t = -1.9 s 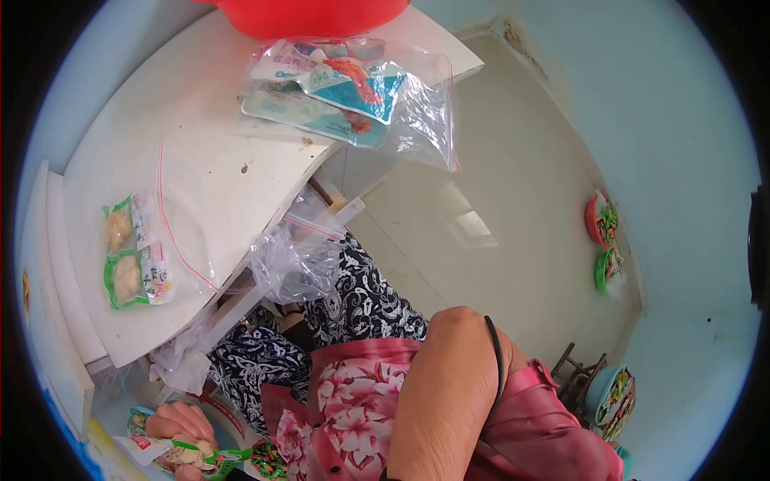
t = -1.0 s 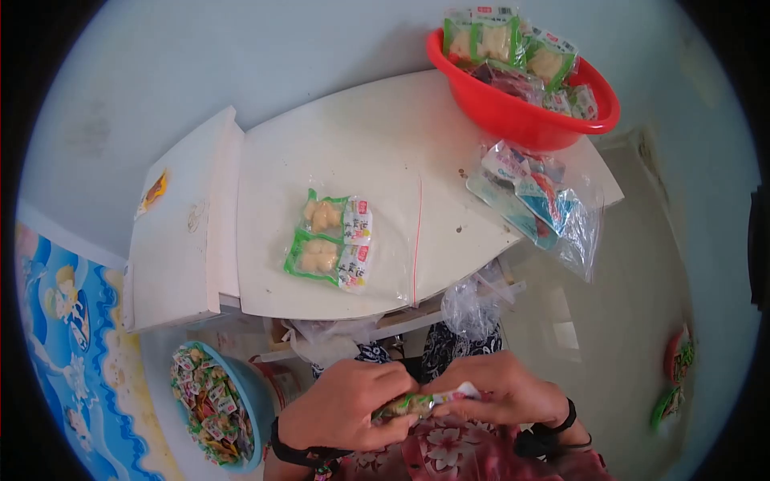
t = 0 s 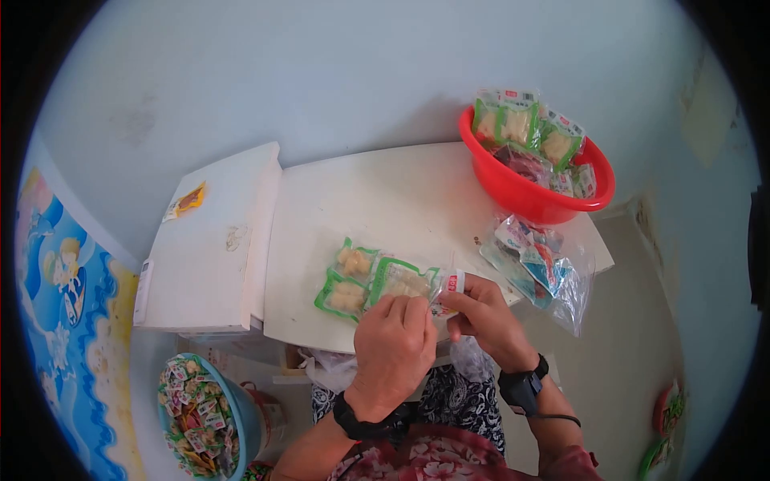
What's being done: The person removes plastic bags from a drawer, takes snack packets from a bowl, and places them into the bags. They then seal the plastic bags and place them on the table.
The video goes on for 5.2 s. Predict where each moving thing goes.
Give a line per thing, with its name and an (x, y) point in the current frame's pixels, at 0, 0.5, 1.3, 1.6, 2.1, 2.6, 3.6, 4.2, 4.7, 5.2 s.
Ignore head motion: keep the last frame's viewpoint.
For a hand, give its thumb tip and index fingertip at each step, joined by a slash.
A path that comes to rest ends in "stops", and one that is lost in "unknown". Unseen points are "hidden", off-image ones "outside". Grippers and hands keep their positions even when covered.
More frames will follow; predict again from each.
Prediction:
green and white snack packet: (415, 286) (368, 261) (374, 258) stops
left hand: (422, 316)/(423, 310) (428, 327)/(433, 322) (399, 321)/(394, 309) (325, 340)/(325, 328) (206, 394)/(209, 390) (201, 432)/(201, 431) (217, 420)/(204, 420) (215, 442)/(214, 439) (218, 452)/(204, 445) (221, 445)/(210, 443)
right hand: (443, 293)/(432, 294) (393, 275)/(389, 280) (462, 292)/(449, 286) (486, 283)/(473, 278) (510, 275)/(496, 268) (548, 283)/(539, 290) (521, 297)/(511, 294) (507, 295)/(497, 294) (512, 296)/(502, 296) (508, 301)/(498, 300)

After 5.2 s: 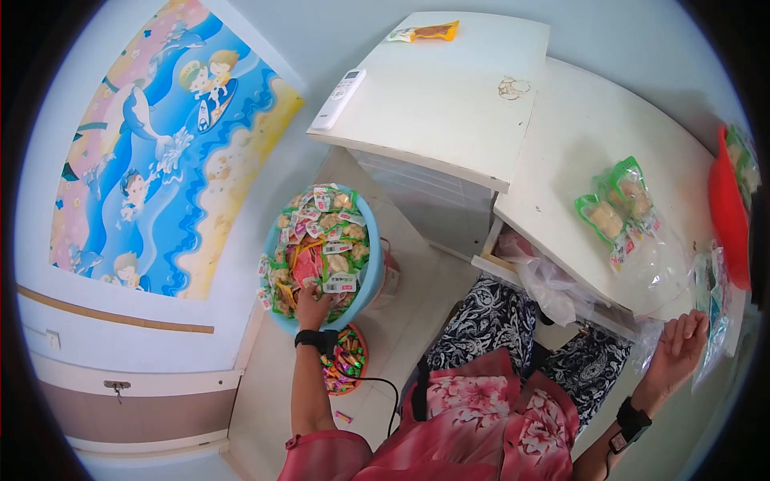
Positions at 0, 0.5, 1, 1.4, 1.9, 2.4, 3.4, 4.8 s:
clear zip bag with green snack packets: (635, 236) (635, 236) (635, 236) (635, 236) (635, 236) (635, 236) (641, 244) (618, 252)
green and white snack packet: hidden (312, 258) (593, 349) (625, 351) (612, 378) (663, 360) (656, 269) hidden
left hand: (327, 294)/(315, 286) (305, 286)/(299, 263) (554, 361)/(583, 365) (592, 325)/(610, 277) (597, 384)/(608, 354) (634, 350)/(652, 302) (648, 329)/(661, 327) (634, 250)/(677, 214)
right hand: (703, 322)/(699, 315) (686, 339)/(672, 335) (626, 344)/(597, 335) (645, 351)/(629, 344) (642, 372)/(628, 362) (674, 372)/(671, 367) (670, 285)/(661, 275) (661, 309)/(701, 271)

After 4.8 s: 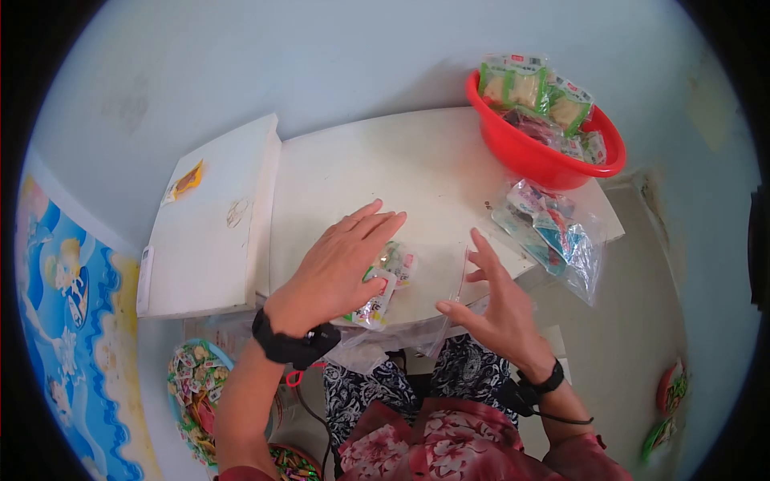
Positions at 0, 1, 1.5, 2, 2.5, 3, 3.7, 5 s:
clear zip bag with green snack packets: (391, 279) (362, 233) (366, 223) (365, 219) (380, 229) (356, 245) (381, 268) (372, 247)
left hand: (377, 281)/(400, 219) (337, 228)/(349, 218) (317, 227)/(326, 200) (332, 229)/(353, 213) (338, 228)/(356, 214) (354, 273)/(329, 225) (350, 272)/(350, 237) (369, 272)/(337, 216)
right hand: (450, 302)/(480, 234) (380, 222)/(346, 148) (415, 254)/(411, 229) (415, 233)/(416, 187) (417, 225)/(398, 213) (401, 248)/(384, 237) (417, 256)/(396, 241) (408, 254)/(397, 225)

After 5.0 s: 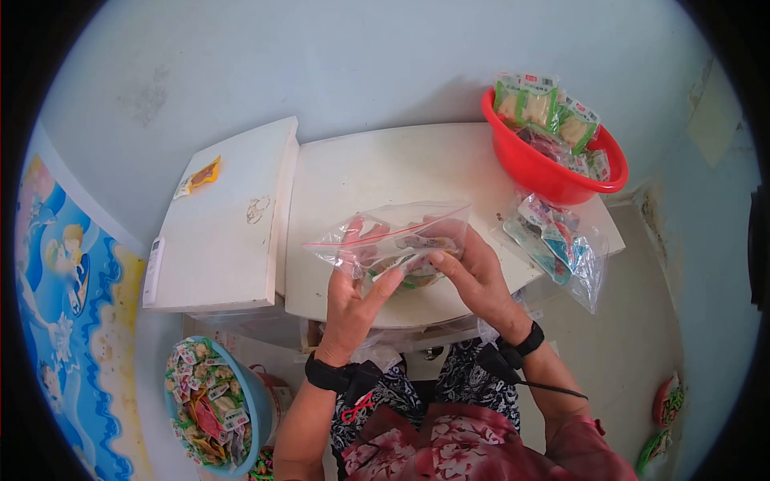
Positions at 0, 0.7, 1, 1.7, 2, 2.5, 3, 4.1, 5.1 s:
clear zip bag with green snack packets: (395, 250) (411, 259) (413, 240) (417, 239) (441, 243) (435, 243) (420, 237) (424, 233) (423, 258)
left hand: (396, 271)/(365, 217) (393, 260)/(393, 232) (353, 233)/(357, 210) (337, 211)/(340, 191) (422, 201)/(426, 163) (396, 204)/(391, 202) (328, 217)/(320, 211) (391, 242)/(396, 231) (382, 263)/(382, 247)
right hand: (434, 255)/(423, 228) (441, 250)/(430, 237) (457, 204)/(442, 199) (470, 190)/(458, 190) (463, 190)/(451, 187) (474, 194)/(464, 192) (483, 190)/(467, 189) (460, 213)/(449, 229) (476, 252)/(461, 242)

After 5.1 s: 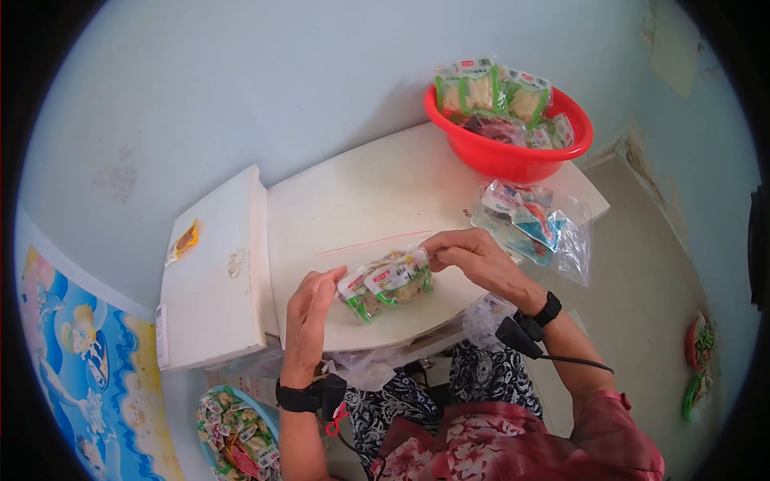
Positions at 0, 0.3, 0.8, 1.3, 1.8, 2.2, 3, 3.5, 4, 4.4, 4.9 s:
clear zip bag with green snack packets: (383, 279) (383, 279) (384, 298) (400, 246) (482, 81) (476, 104) (486, 110) (490, 115) stops
empty clear zip bag: (486, 321) (486, 321) (486, 321) (486, 321) (486, 321) (486, 321) (486, 321) (486, 321) (486, 321) (489, 320) (442, 357)
left hand: (344, 292)/(344, 276) (372, 311)/(349, 281) (377, 323)/(364, 300) (376, 268)/(354, 282) (456, 91)/(452, 91) (453, 107)/(447, 105) (438, 110)/(431, 94) (335, 273)/(337, 256) (318, 359)/(318, 343) (350, 362)/(354, 347) (431, 383)/(435, 351)
right hand: (437, 260)/(421, 253) (428, 290)/(426, 262) (425, 304)/(414, 272) (453, 249)/(455, 248) (533, 98)/(538, 107) (510, 106)/(515, 113) (518, 136)/(524, 138) (522, 255)/(513, 252) (497, 342)/(505, 329) (494, 349)/(492, 337) (449, 420)/(437, 413)

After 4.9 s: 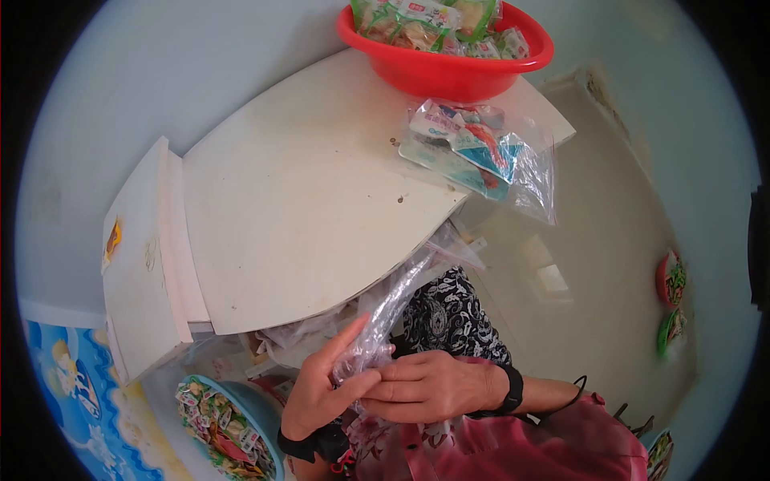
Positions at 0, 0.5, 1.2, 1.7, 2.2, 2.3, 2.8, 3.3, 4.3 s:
empty clear zip bag: (379, 325) (335, 347) (311, 308) (323, 249) (293, 244) (289, 244) (295, 251) (282, 249) (286, 263)
left hand: (362, 368)/(365, 322) (247, 361)/(251, 356) (241, 345)/(234, 335) (321, 324)/(308, 302) (339, 302)/(333, 290) (333, 303)/(332, 294) (326, 317)/(321, 314) (331, 315)/(318, 310) (255, 315)/(226, 303)
right hand: (394, 406)/(376, 401) (397, 400)/(389, 386) (381, 279)/(372, 279) (383, 257)/(361, 267) (370, 298)/(348, 277) (364, 300)/(347, 279) (346, 297)/(333, 301) (339, 301)/(331, 299) (332, 285)/(338, 222)

